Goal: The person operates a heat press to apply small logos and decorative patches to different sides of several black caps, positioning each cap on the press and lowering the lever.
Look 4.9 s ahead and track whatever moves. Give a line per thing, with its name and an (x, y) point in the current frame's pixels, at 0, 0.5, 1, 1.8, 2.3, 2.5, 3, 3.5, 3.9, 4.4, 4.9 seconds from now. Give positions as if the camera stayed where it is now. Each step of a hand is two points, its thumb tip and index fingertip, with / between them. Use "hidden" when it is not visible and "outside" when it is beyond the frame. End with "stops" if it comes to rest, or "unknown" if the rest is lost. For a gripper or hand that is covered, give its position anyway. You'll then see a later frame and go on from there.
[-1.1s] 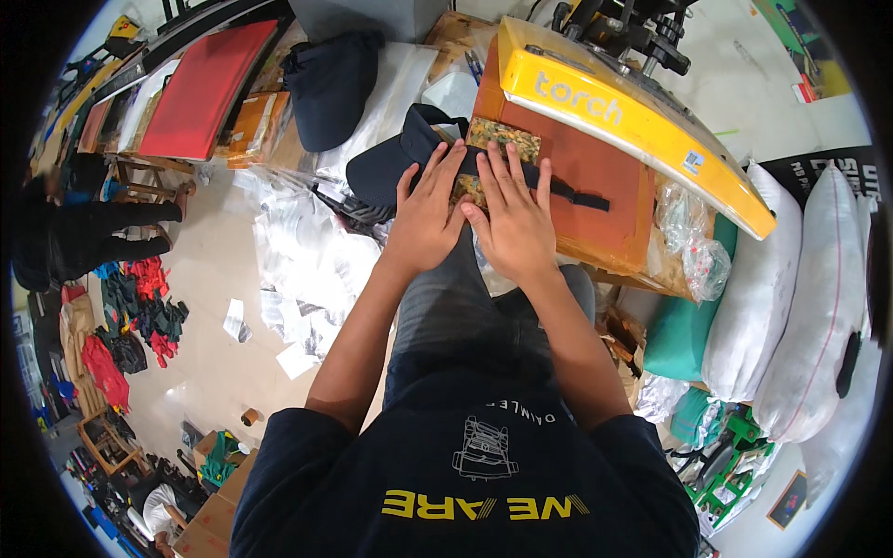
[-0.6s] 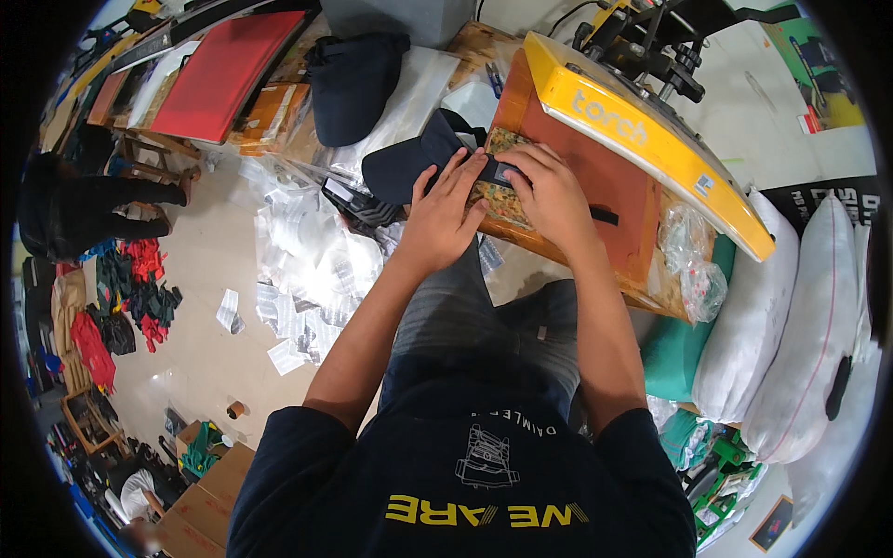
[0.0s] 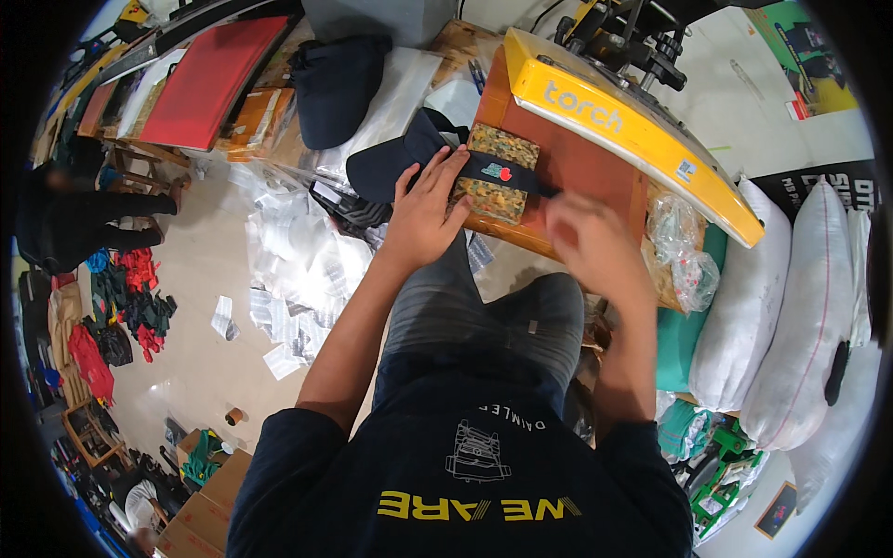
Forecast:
small clear film piece: hidden (489, 340) (485, 342) (498, 307) (503, 296) (498, 293) (513, 218) stops
left hand: (465, 200)/(464, 153) (464, 199)/(463, 157) (465, 193)/(463, 152) (461, 193)/(459, 150) (464, 194)/(470, 161) (464, 194)/(482, 165) (465, 194)/(482, 157) stops
right hand: (557, 242)/(554, 230) (530, 279)/(526, 267) (486, 351)/(486, 335) (511, 292)/(503, 295) (509, 290)/(509, 283) (501, 288)/(500, 280) (506, 217)/(510, 211) stops

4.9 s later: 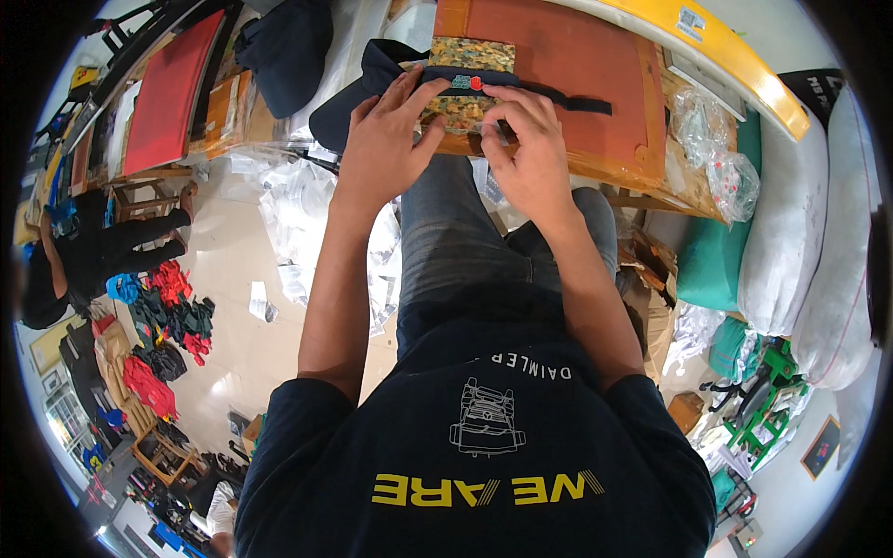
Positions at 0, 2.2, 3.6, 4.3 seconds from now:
yellow heat press: (694, 32) (574, 49) (558, 43) (558, 35)
left hand: (440, 119)/(445, 72) (387, 91)/(386, 53) (634, 25)/(632, 21) (688, 55)/(658, 36)

